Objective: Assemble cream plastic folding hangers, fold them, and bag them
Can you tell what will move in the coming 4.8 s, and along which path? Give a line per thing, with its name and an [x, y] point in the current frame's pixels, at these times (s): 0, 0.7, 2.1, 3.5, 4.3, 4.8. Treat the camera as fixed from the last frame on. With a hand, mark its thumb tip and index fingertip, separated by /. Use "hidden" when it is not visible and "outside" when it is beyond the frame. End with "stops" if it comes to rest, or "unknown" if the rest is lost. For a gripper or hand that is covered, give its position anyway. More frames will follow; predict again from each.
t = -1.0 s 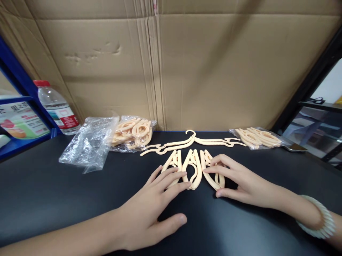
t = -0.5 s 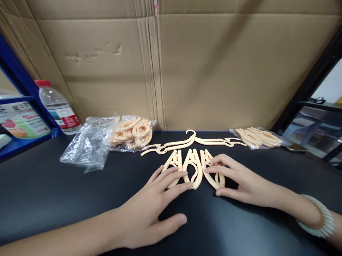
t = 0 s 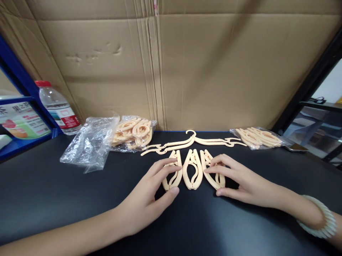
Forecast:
cream plastic folding hanger: [173, 171] [172, 173] [172, 161] stops
cream plastic folding hanger: [191, 142] [191, 142] [209, 127] [191, 151] [195, 190] [195, 180]
left hand: [175, 187]/[184, 170] [166, 165]/[170, 164] [163, 163]/[164, 150] [168, 164]/[169, 156] [181, 175]/[180, 173] [182, 184]/[178, 175]
right hand: [218, 193]/[203, 171] [224, 153]/[222, 153] [231, 144]/[231, 142] [231, 151]/[227, 140] [216, 179]/[214, 179] [216, 200]/[198, 174]

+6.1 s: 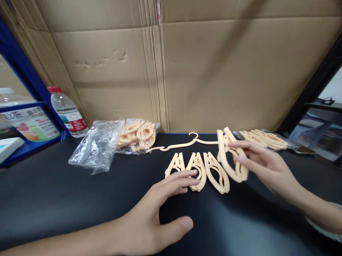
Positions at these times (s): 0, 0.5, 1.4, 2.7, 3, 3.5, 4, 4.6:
cream plastic folding hanger: [175, 166] [175, 165] [176, 158] [174, 164] [175, 165] [173, 158] stops
cream plastic folding hanger: [196, 171] [195, 171] [194, 161] stops
cream plastic folding hanger: [216, 173] [216, 173] [212, 162] stops
cream plastic folding hanger: [232, 155] [241, 178] [228, 164] [233, 169] stops
cream plastic folding hanger: [196, 140] [196, 140] [196, 140] [195, 140] [195, 139] [209, 116] [213, 130] [197, 149]
left hand: [187, 220]/[200, 185] [186, 220]/[196, 188] [188, 211]/[194, 174] [167, 168]/[171, 173] [169, 168]/[171, 173] [166, 169]/[171, 163] [165, 166]/[154, 139] [170, 166]/[173, 155]
right hand: [238, 156]/[228, 145] [242, 182]/[227, 155] [213, 177]/[205, 158] [228, 141]/[223, 142] [217, 143]/[215, 143] [234, 128]/[233, 126] [239, 148]/[233, 146] [235, 158]/[225, 154]

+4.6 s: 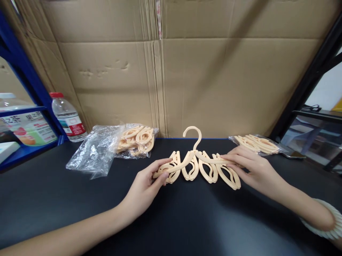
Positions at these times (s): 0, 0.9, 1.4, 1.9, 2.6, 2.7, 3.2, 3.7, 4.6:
cream plastic folding hanger: [173, 171] [173, 171] [173, 171] [173, 171] [173, 171] [173, 171] [173, 171] [173, 171] [171, 161]
cream plastic folding hanger: [194, 153] [195, 157] [194, 194] [192, 179] [195, 177] [194, 177] [196, 182] [198, 184] [239, 167]
left hand: [168, 170]/[171, 159] [170, 168]/[167, 159] [184, 181]/[179, 181] [181, 182]/[175, 179] [188, 199]/[192, 173] [187, 193]/[188, 169] [186, 198]/[192, 176] [186, 211]/[193, 181] [180, 208]/[191, 183]
right hand: [229, 162]/[220, 159] [231, 158]/[228, 149] [216, 188]/[221, 172] [213, 204]/[197, 177] [216, 209]/[199, 175] [216, 213]/[200, 173] [219, 218]/[201, 187] [220, 212]/[201, 194] [239, 179]/[227, 156]

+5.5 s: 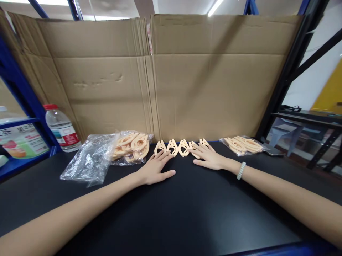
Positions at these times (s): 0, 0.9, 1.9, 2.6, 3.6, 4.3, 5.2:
cream plastic folding hanger: [205, 146] [206, 147] [205, 148] [205, 148] [207, 147] [223, 161] [199, 189]
clear plastic bag: [89, 159] [89, 159] [176, 178] [192, 185] [195, 183] [193, 182] [189, 179]
left hand: [175, 171]/[174, 156] [118, 136]/[107, 121] [157, 175]/[166, 169] [180, 218]/[189, 228] [182, 207]/[194, 203] [176, 204]/[195, 197] [176, 202]/[195, 184]
right hand: [192, 162]/[187, 150] [204, 160]/[199, 155] [197, 184]/[189, 182] [199, 199]/[183, 179] [222, 150]/[201, 144] [233, 165]/[217, 158] [210, 198]/[209, 203]

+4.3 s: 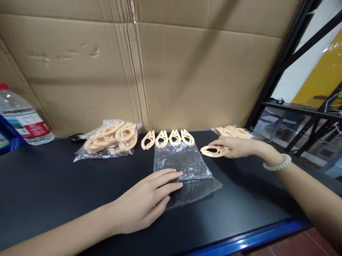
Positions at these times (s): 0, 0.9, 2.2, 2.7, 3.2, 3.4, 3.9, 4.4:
cream plastic folding hanger: [175, 138] [175, 138] [175, 138] [175, 138] [175, 138] [175, 138] [175, 138] [186, 139]
cream plastic folding hanger: [188, 138] [188, 138] [187, 138] [202, 143] [198, 198] [178, 179] [163, 159] [163, 159]
cream plastic folding hanger: [215, 151] [191, 181] [189, 160] stops
left hand: [166, 198]/[186, 188] [166, 196]/[186, 175] [166, 200]/[189, 180] [165, 203]/[186, 181] stops
right hand: [224, 154]/[208, 148] [203, 191]/[202, 196] [198, 137]/[181, 134] [211, 144]/[206, 144] [233, 236]/[211, 228] [183, 206]/[174, 198] [183, 142]/[175, 142] [193, 140]/[185, 138]

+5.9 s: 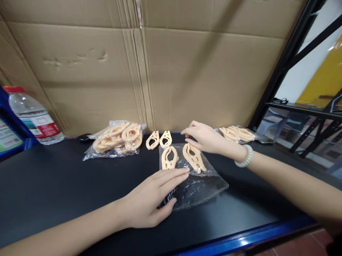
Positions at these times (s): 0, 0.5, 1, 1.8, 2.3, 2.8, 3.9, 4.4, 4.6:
cream plastic folding hanger: [153, 141] [153, 141] [153, 141] [153, 141] [151, 140] [159, 138] [183, 158] [185, 161] [186, 163]
cream plastic folding hanger: [166, 139] [168, 140] [200, 129] [173, 162] [167, 156] [167, 156] [166, 152] stops
cream plastic folding hanger: [194, 158] [194, 158] [194, 158] [194, 158] [194, 158] [194, 158] [185, 148] stops
clear plastic bag: [191, 176] [191, 177] [191, 176] [182, 169] [190, 177] [189, 176] [179, 163] [180, 162] [182, 162]
left hand: [172, 198]/[192, 177] [171, 198]/[190, 181] [171, 195]/[190, 178] [169, 192]/[186, 167] [171, 201]/[190, 179] [170, 196]/[187, 179] [166, 185]/[185, 176] [162, 183]/[183, 171] [161, 179]/[181, 168]
right hand: [187, 139]/[182, 137] [168, 139]/[168, 135] [208, 127]/[210, 122] [183, 185]/[178, 183] [166, 135]/[156, 135] [170, 132]/[166, 133] [196, 178]/[188, 174] [199, 154]/[203, 160] [204, 150]/[210, 157]

